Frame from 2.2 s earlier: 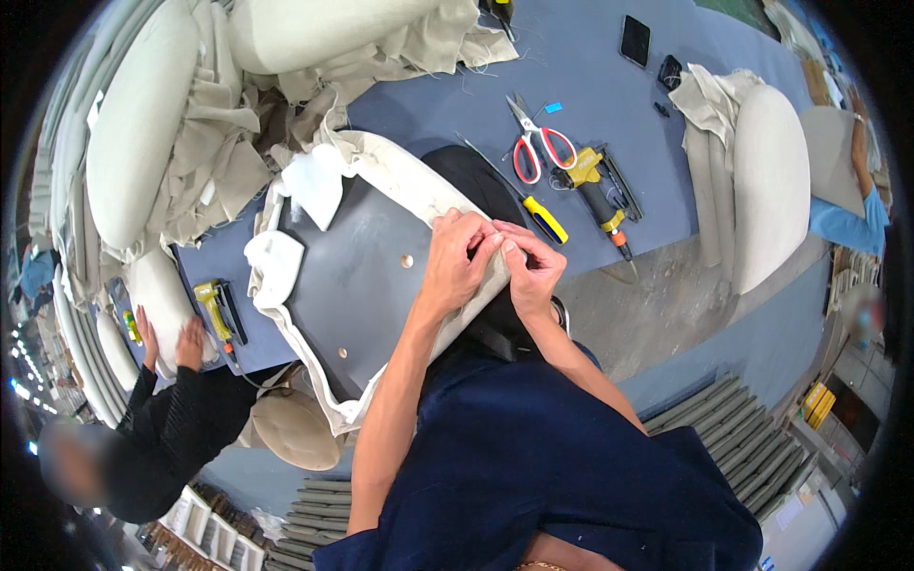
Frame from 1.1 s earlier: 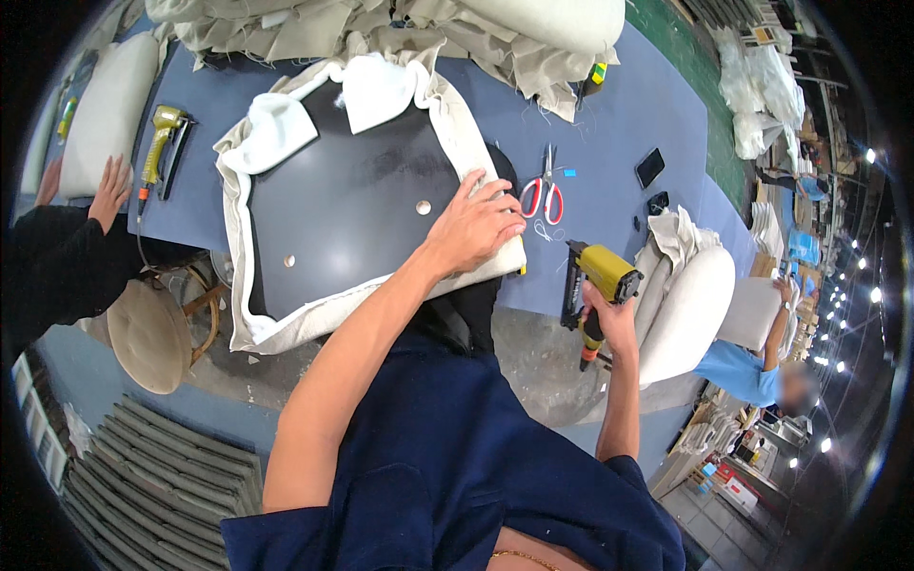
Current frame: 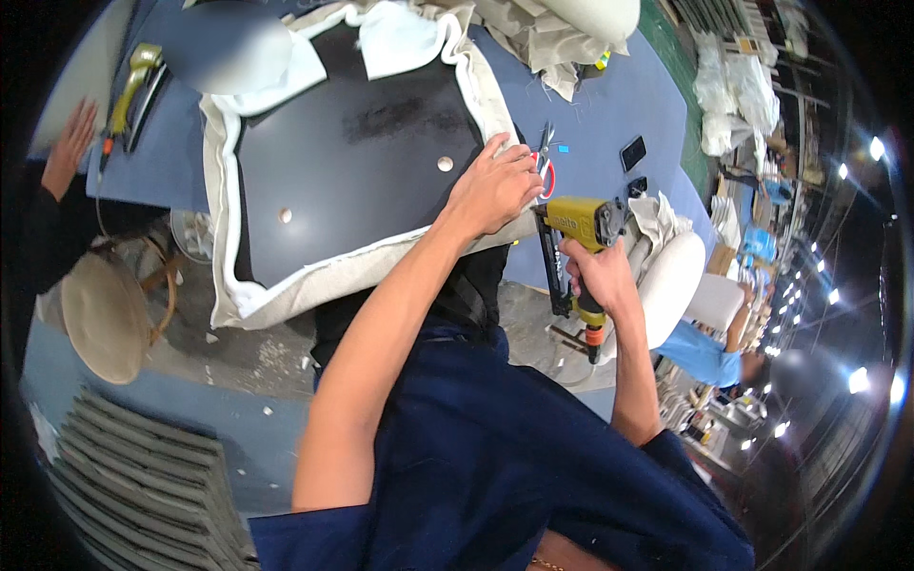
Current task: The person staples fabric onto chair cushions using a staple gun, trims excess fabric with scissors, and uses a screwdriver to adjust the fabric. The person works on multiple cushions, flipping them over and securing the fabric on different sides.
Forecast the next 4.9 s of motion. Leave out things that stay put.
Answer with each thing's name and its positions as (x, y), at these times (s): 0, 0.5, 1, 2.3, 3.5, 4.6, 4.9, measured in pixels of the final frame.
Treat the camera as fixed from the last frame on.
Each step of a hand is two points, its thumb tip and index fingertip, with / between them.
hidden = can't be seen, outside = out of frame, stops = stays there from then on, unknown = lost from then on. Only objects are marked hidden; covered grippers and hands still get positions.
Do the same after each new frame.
beige fabric chair cushion with black base: (357, 164) (356, 152) (341, 145) (295, 90) (448, 86) (511, 45) outside
yellow pneumatic staple gun: (580, 250) (607, 264) (554, 209) (572, 217) stops
yellow-handled screwdriver: (519, 217) (519, 217) (519, 217) (519, 217) (486, 193) (503, 167) (544, 183)
left hand: (537, 195)/(532, 188) (525, 192)/(523, 189) (394, 132)/(385, 110) unknown
right hand: (562, 245)/(564, 251) (583, 257)/(587, 258) (545, 216)/(557, 207) (397, 191)/(394, 215) (483, 220)/(504, 202) (499, 182)/(485, 191) (531, 206)/(514, 199)

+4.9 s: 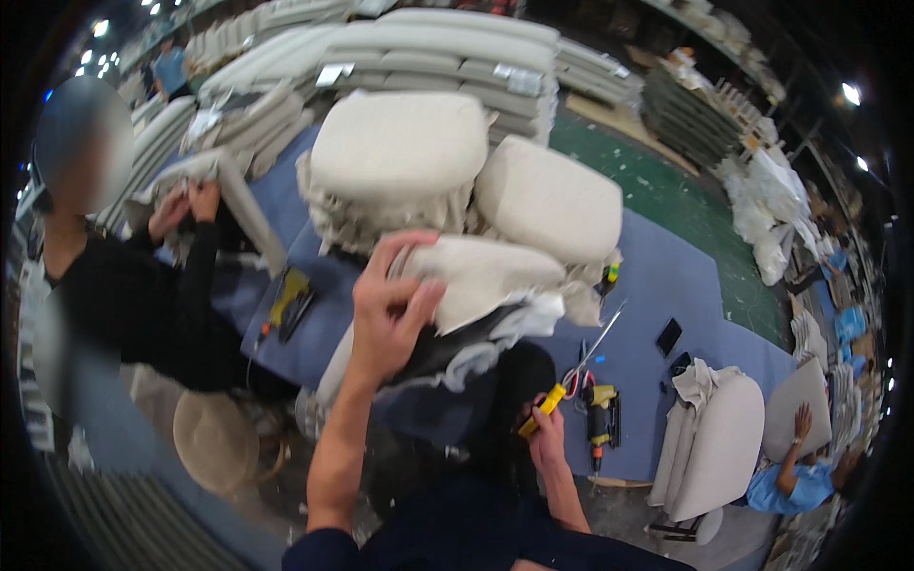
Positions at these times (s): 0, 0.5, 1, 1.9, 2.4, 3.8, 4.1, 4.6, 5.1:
beige fabric chair cushion with black base: (454, 311) (455, 299) (453, 299) (461, 299) (487, 291) (490, 310) (493, 304) (513, 301) (509, 305)
yellow-handled screwdriver: (560, 388) (533, 379) (523, 379) (542, 391) (559, 378) (495, 342) (483, 341) (485, 349) (500, 364)
left hand: (438, 292)/(425, 309) (437, 283)/(438, 227) (436, 283)/(437, 229) (464, 280)/(459, 225) (497, 277)/(481, 222) (504, 268)/(494, 226) (496, 264)/(490, 221) (506, 286)/(508, 234) (505, 289)/(502, 234)
right hand: (544, 404)/(536, 403) (532, 418)/(533, 393) (529, 412)/(539, 381) (540, 426)/(559, 395) (562, 416)/(578, 384) (491, 358)/(482, 373) (479, 356)/(466, 382) (481, 367)/(465, 384) (501, 384)/(492, 401)

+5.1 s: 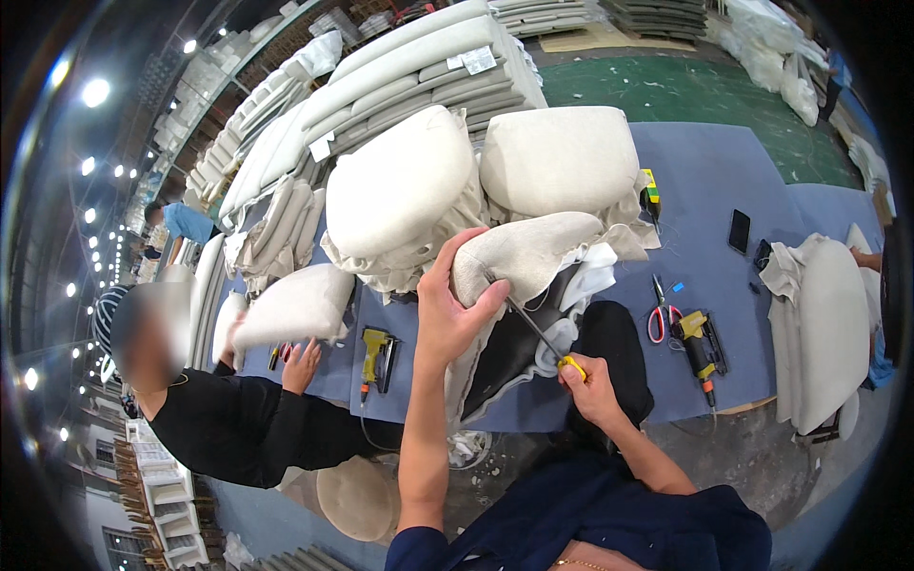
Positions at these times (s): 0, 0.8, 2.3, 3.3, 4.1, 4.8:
beige fabric chair cushion with black base: (517, 297) (515, 303) (526, 306) (541, 303) (539, 316) (538, 321)
yellow-handled screwdriver: (551, 347) (543, 340) (551, 349) (550, 354) (570, 360) (565, 374)
left hand: (506, 285)/(484, 234) (503, 292)/(483, 242) (502, 283)/(499, 253) (512, 296)/(512, 261) (512, 330)/(509, 295) (529, 344)/(518, 306)
right hand: (563, 365)/(567, 381) (549, 357)/(556, 374) (559, 361)/(553, 386) (562, 367)/(547, 374) (578, 342)/(571, 366) (576, 378)/(574, 411)

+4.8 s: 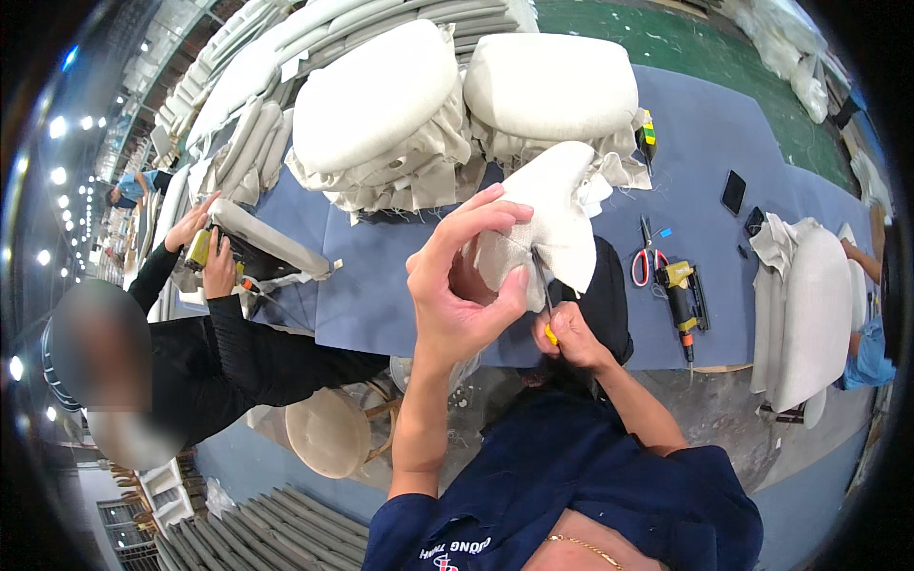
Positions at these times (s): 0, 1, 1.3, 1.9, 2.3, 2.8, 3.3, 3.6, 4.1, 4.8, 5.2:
beige fabric chair cushion with black base: (531, 240) (523, 226) (524, 220) (530, 199) (545, 178) (511, 200) (495, 222) (508, 219) (449, 305) (484, 303) (483, 270)
yellow-handled screwdriver: (548, 307) (570, 283) (569, 274) (531, 237) (546, 248) (522, 269) (647, 275) (636, 304) (619, 347) stops
left hand: (518, 267)/(509, 219) (503, 255)/(493, 210) (497, 255)/(488, 212) (490, 206)/(477, 163) (494, 178)/(483, 138) (480, 220)/(465, 181) (488, 254)/(469, 221) (505, 239)/(488, 231) (490, 215)/(477, 207) (580, 240)/(564, 225) (585, 189)/(571, 186)
right hand: (561, 313)/(555, 348) (572, 303)/(582, 318) (560, 293)/(575, 304) (523, 266)/(534, 295) (532, 261)/(553, 317) (518, 276)/(530, 309) (663, 259)/(636, 292) (642, 299)/(632, 325) (637, 254)/(642, 258) (582, 272)/(588, 195) (582, 196)/(589, 169)

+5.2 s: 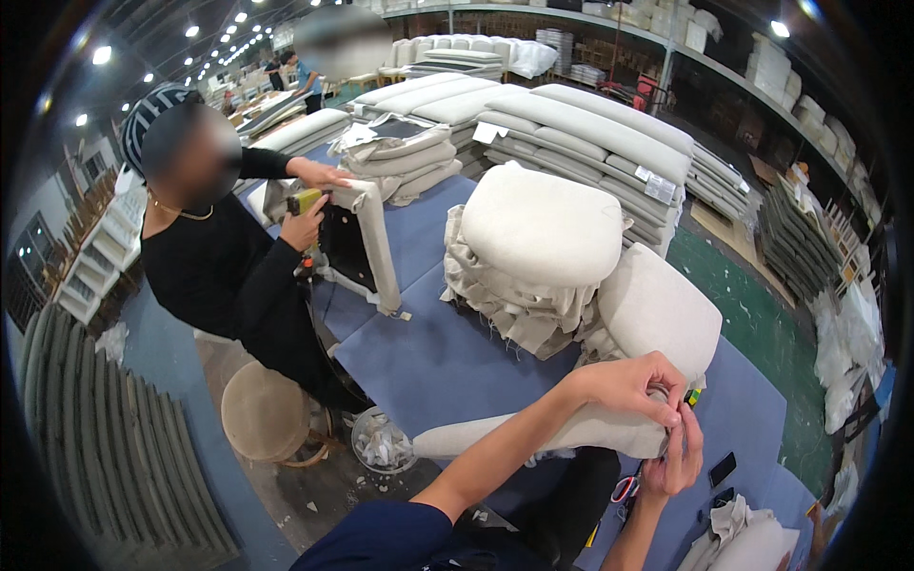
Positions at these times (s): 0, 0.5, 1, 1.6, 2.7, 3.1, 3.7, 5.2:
beige fabric chair cushion with black base: (571, 431) (604, 378) (629, 372) (641, 387) (660, 399) (666, 377) (661, 399) (662, 407)
small flat blue piece: (657, 473) (657, 473) (657, 473) (657, 473) (657, 473) (657, 473) (657, 473) (685, 458)
left hand: (673, 426)/(663, 418) (707, 343)/(702, 347) (718, 355)/(717, 353) (653, 391)/(681, 363) (640, 410)/(650, 400) (644, 378)/(644, 375) (671, 418)/(686, 366) (646, 425)/(671, 372)
right hand: (658, 426)/(677, 414) (692, 360)/(707, 352) (729, 354)/(735, 349) (667, 409)/(627, 435) (658, 416)/(633, 426) (652, 386)/(644, 387) (650, 420)/(639, 411) (683, 459)/(688, 455)

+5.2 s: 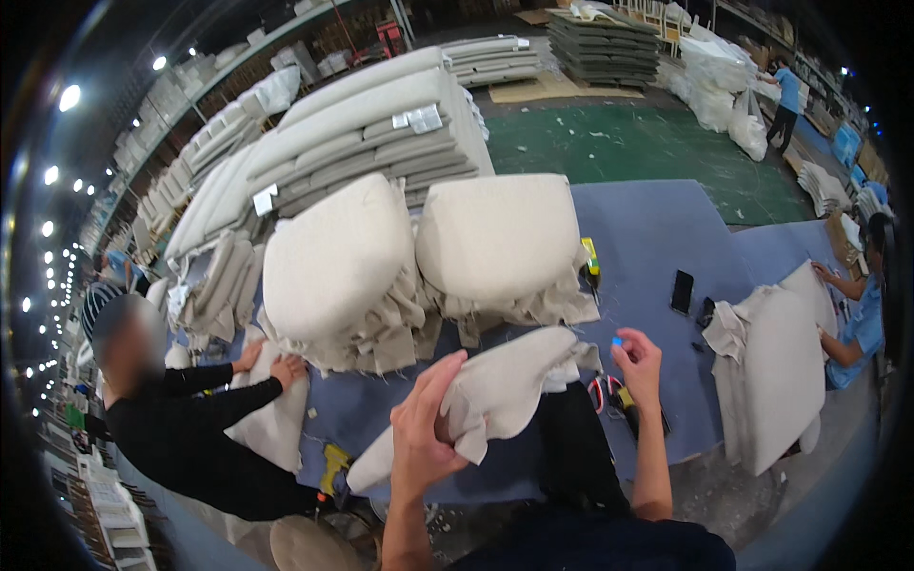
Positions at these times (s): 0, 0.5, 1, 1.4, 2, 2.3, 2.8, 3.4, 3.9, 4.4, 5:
beige fabric chair cushion with black base: (486, 393) (465, 450) (469, 455) (465, 447) (510, 374) (530, 359) (543, 372) (545, 371) (512, 345) (491, 330) (495, 367)
small flat blue piece: (617, 343) (502, 435) (514, 439) (511, 441) (638, 363) stops
left hand: (488, 414)/(459, 360) (499, 445)/(468, 399) (497, 465)/(477, 411) (502, 462)/(476, 410) (437, 359)/(404, 320) (469, 326)/(441, 288) (483, 375)/(450, 330) (495, 368)/(463, 329) (460, 313)/(444, 332) (485, 314)/(467, 321) (524, 349)/(517, 304)
right hand: (614, 348)/(617, 338) (502, 426)/(487, 409) (507, 429)/(488, 413) (506, 434)/(490, 421) (633, 381)/(636, 378) (542, 375)/(531, 377) (486, 382)/(465, 404) (486, 367)/(475, 401) (472, 332)/(457, 343) (495, 324)/(478, 322) (522, 360)/(509, 383)

